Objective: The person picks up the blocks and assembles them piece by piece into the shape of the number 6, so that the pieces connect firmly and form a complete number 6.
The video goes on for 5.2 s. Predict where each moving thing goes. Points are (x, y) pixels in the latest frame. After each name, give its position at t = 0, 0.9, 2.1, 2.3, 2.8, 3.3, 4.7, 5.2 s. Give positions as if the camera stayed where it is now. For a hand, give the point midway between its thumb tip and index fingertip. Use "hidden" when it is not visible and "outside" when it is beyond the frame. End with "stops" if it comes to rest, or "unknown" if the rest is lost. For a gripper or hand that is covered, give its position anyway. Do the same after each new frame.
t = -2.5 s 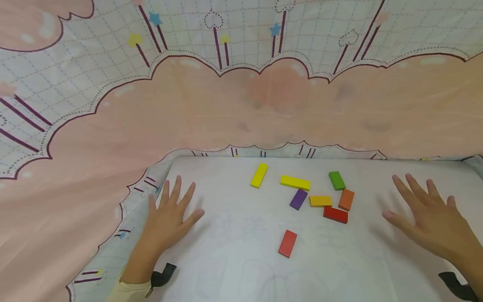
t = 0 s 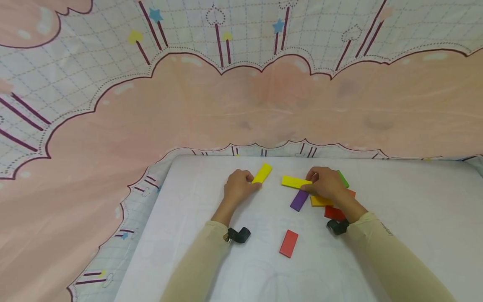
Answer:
long yellow block: (262, 174) (251, 184) (251, 208) (251, 210) (254, 209) (256, 207) stops
long yellow block: (297, 182) (292, 180) (271, 181) (271, 182) (270, 180) (269, 179) stops
left hand: (252, 184) (245, 191) (250, 200) (251, 202) stops
right hand: (299, 184) (291, 171) (270, 175) (270, 176) (269, 175) stops

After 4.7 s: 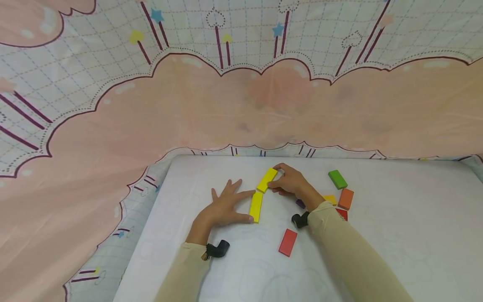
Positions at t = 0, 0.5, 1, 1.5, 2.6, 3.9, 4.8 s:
right hand: (265, 178) (265, 176) (264, 176) (263, 175) (263, 175) (267, 177) (279, 230)

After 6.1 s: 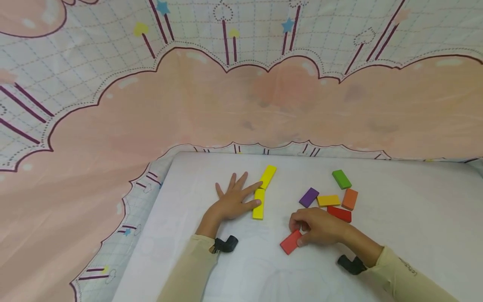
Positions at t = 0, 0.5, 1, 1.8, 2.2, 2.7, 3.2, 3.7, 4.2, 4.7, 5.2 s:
coral red block: (291, 242) (290, 229) (285, 223) (278, 218) (276, 219) stops
right hand: (288, 238) (288, 227) (282, 219) (275, 215) stops

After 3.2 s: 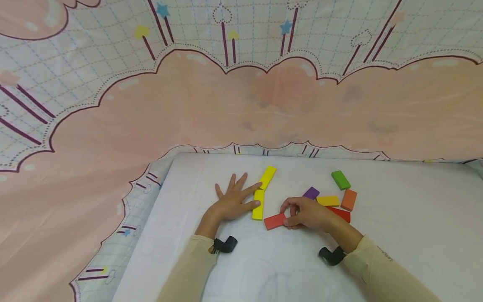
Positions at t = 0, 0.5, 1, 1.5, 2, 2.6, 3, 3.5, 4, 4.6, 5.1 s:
right hand: (276, 218) (276, 217) (274, 217) (275, 217) (275, 217) (274, 217) (274, 216) (281, 210) (302, 189) (303, 193) (303, 196)

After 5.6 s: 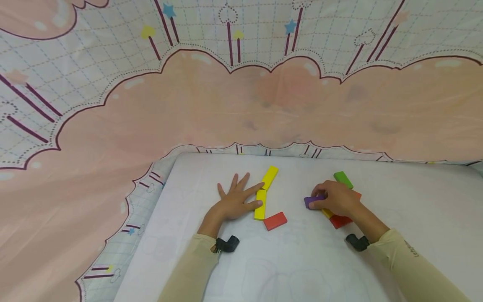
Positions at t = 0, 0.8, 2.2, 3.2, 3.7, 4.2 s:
purple block: (315, 201) (312, 203) (300, 223) stops
short amber block: (328, 212) hidden (339, 207) stops
dark red block: (341, 221) (350, 214) stops
right hand: (305, 201) (301, 202) (290, 218) stops

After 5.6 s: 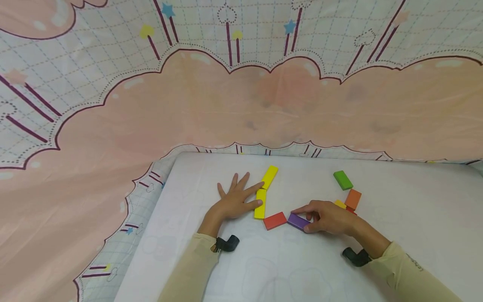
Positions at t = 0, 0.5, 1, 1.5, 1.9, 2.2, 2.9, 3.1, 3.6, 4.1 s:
short amber block: (340, 205) (340, 205) (340, 205) (340, 205) (340, 205) (340, 205) (335, 212) (335, 211) (333, 210) (329, 216)
right hand: (292, 222) (292, 222) (292, 223) (301, 213) (324, 206) (331, 209) (330, 212) (329, 211) (326, 208) (321, 211)

